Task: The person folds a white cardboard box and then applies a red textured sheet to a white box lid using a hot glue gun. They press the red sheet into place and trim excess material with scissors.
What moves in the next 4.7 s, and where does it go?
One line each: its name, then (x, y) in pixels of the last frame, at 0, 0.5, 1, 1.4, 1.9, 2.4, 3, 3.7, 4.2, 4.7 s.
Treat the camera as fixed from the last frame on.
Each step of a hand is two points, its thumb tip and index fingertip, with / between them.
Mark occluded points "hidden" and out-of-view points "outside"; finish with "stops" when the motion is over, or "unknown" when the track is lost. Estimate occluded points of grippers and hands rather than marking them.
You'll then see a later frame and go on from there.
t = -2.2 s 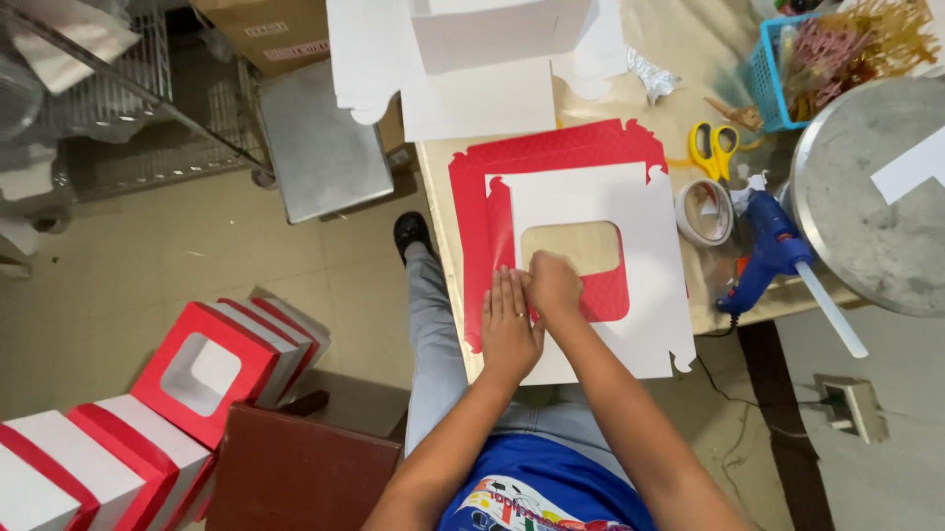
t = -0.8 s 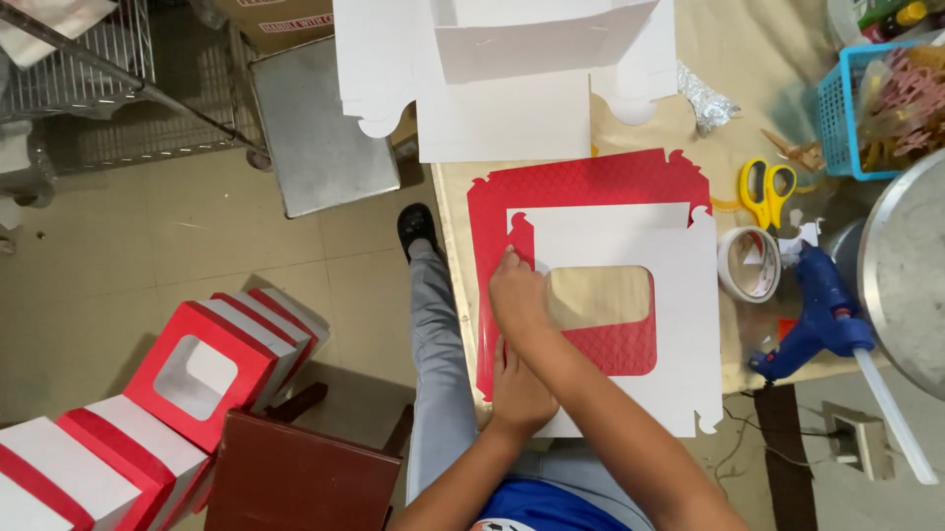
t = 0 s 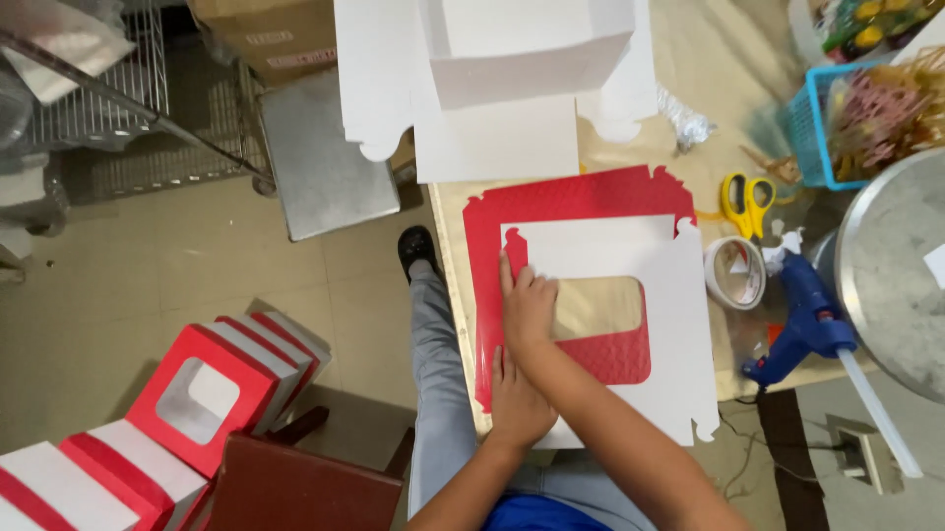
white and red box lid with window: (598, 329) (597, 313) (605, 313) (602, 315) (597, 304) (608, 318) (587, 302) (587, 309) (596, 300) (590, 300)
left hand: (559, 380)/(542, 337) (554, 359)/(533, 314) (511, 325)/(511, 283) (507, 381)/(516, 297) (499, 334)/(512, 284) (509, 394)/(519, 349) (489, 400)/(490, 367) (508, 401)/(517, 392) (538, 378)/(541, 375) (520, 364)/(533, 355)
right hand: (514, 289)/(504, 246) (515, 294)/(522, 256) (513, 396)/(529, 345) (518, 400)/(521, 345) (503, 402)/(506, 347) (617, 447)/(631, 408) (604, 411)/(586, 379) (596, 413)/(581, 397) (626, 412)/(624, 397) (607, 374)/(618, 359)

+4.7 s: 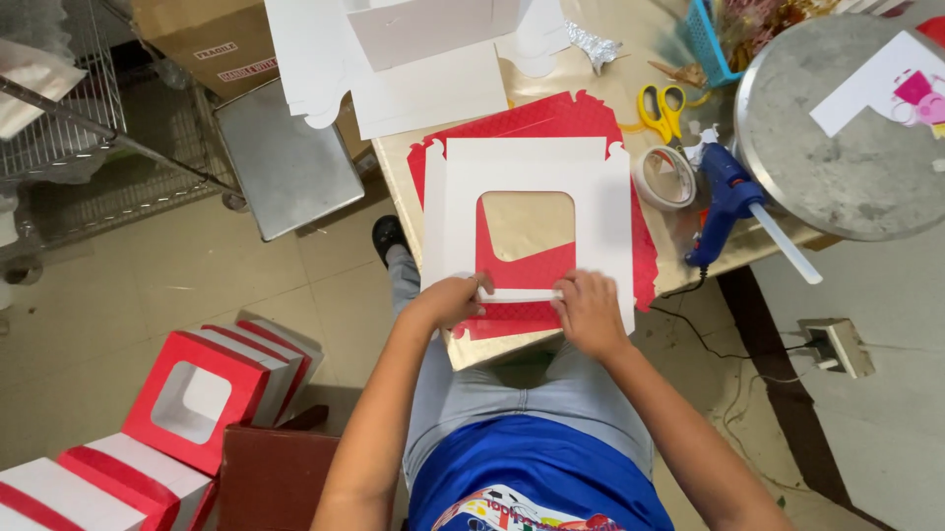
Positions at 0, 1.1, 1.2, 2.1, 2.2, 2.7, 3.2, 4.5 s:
white and red box lid with window: (527, 237) (522, 231) (520, 228) (517, 234) (514, 236) (457, 252) (470, 272) (457, 273)
left hand: (473, 307)/(485, 298) (513, 336)/(523, 302) (514, 337)/(523, 300) (504, 365)/(511, 314) (520, 366)/(529, 315) (478, 320)/(486, 279) (533, 324)/(539, 289) (520, 305)/(534, 283)
right hand: (555, 303)/(562, 288) (530, 305)/(551, 248) (529, 307)/(552, 253) (636, 330)/(651, 310) (645, 319)/(653, 304) (564, 325)/(560, 317) (571, 304)/(569, 305) (529, 278)/(540, 248)

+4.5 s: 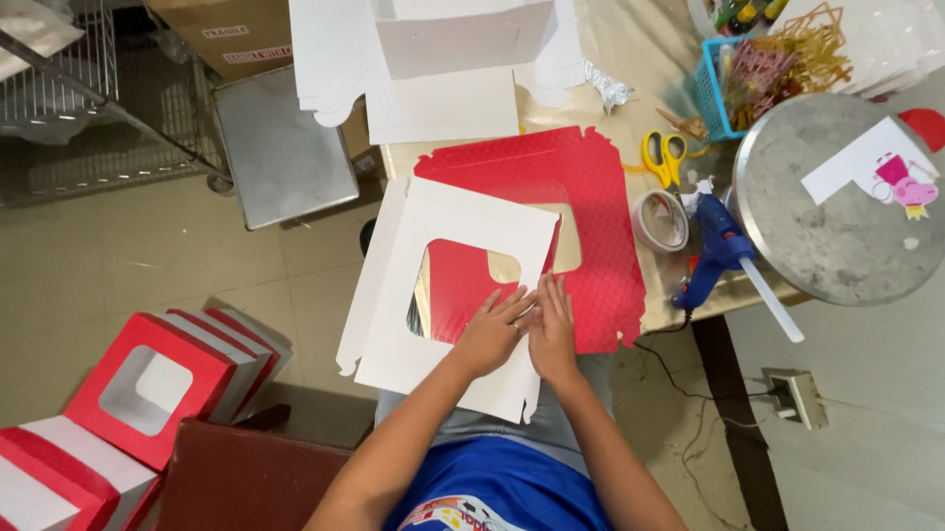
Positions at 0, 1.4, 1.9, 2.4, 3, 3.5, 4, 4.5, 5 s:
white and red box lid with window: (461, 292) (464, 283) (467, 277) (451, 251) (448, 254) (449, 259) stops
left hand: (520, 331)/(535, 311) (538, 359)/(542, 310) (528, 366)/(541, 303) (525, 328)/(531, 270) (525, 341)/(517, 274) (525, 344)/(513, 267) (527, 347)/(516, 265) (526, 354)/(518, 276) (519, 362)/(526, 291)
right hand: (532, 306)/(545, 276) (541, 321)/(532, 264) (542, 340)/(541, 257) (525, 341)/(534, 262) (525, 325)/(534, 258) (522, 315)/(521, 275) (527, 297)/(535, 303) (529, 323)/(540, 327) (523, 330)/(533, 335)

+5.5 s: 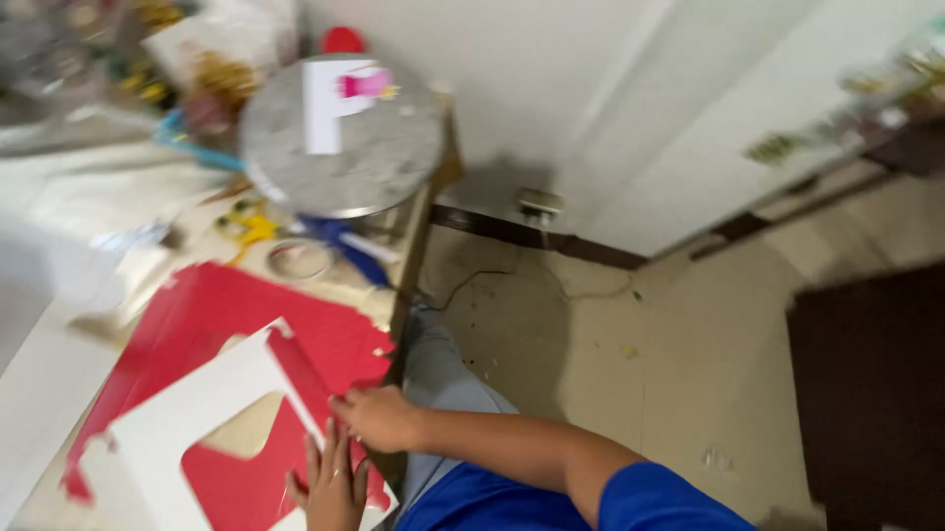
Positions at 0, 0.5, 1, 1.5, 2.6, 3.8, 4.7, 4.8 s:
white and red box lid with window: (236, 457) (245, 433) (271, 464) (278, 452) stops
left hand: (371, 465)/(350, 431) (365, 462)/(333, 430) (381, 450)/(347, 419) (383, 446)/(352, 413) (399, 442)/(359, 414) stops
right hand: (353, 434)/(332, 399) (339, 425)/(327, 392) (357, 401)/(341, 377) (373, 371)/(337, 350) (347, 350)/(315, 330) (366, 370)/(338, 365) (370, 420)/(365, 403) (368, 424)/(369, 411)

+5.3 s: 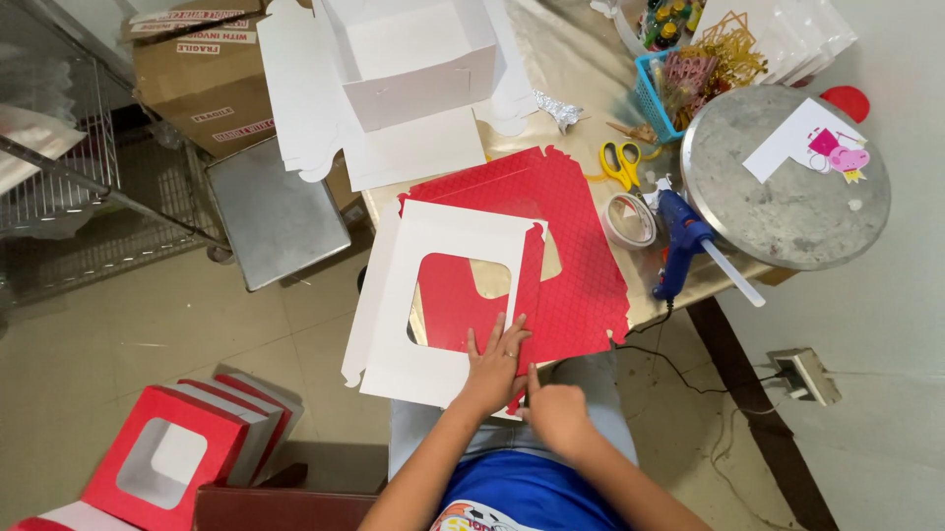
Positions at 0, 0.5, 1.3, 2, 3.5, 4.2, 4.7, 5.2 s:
white and red box lid with window: (455, 304) (455, 308) (485, 300) (483, 264) (486, 273) (482, 266) (491, 263) (483, 256)
roll of white tape: (629, 220) (629, 220) (629, 220) (629, 220) (629, 220) (629, 220) (623, 213) (609, 218)
left hand: (526, 379)/(526, 333) (525, 370)/(526, 333) (491, 390)/(514, 353) (449, 337)/(462, 310) (499, 336)/(501, 307) (509, 327)/(494, 323) (522, 312)/(514, 335) (493, 363)/(496, 322)
right hand: (522, 412)/(534, 362) (503, 417)/(518, 398) (602, 363)/(604, 350) (565, 382)/(577, 337) (501, 373)/(509, 336) (520, 314)/(529, 340) (594, 227)/(604, 225) (594, 232)/(604, 224)

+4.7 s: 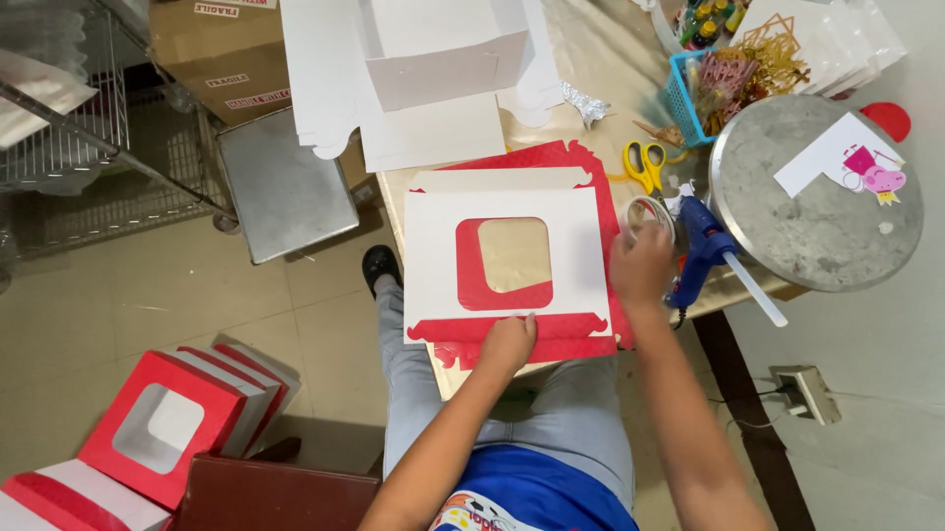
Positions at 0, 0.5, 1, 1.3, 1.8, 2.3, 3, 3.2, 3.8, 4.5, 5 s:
roll of white tape: (647, 221) (631, 224) (595, 317) (599, 333) (599, 324) (576, 332) (537, 329) (519, 332) (507, 335) (517, 333) (629, 220)
left hand: (533, 316)/(523, 338) (502, 369)/(508, 328) (505, 337)/(509, 305) (501, 340)/(508, 307) (500, 339)/(506, 306) (501, 341)/(507, 306) (501, 340)/(503, 306) (499, 341)/(479, 299) (482, 342)/(484, 313) (478, 340)/(484, 315) (467, 345)/(471, 317)
right hand: (616, 234)/(627, 233) (615, 239)/(626, 231) (575, 334)/(603, 312) (584, 334)/(608, 302) (569, 339)/(591, 322) (551, 323)/(569, 330) (510, 329)/(525, 332) (499, 332)/(514, 336) (487, 332)/(507, 340) (495, 329)/(512, 335) (590, 247)/(611, 223)

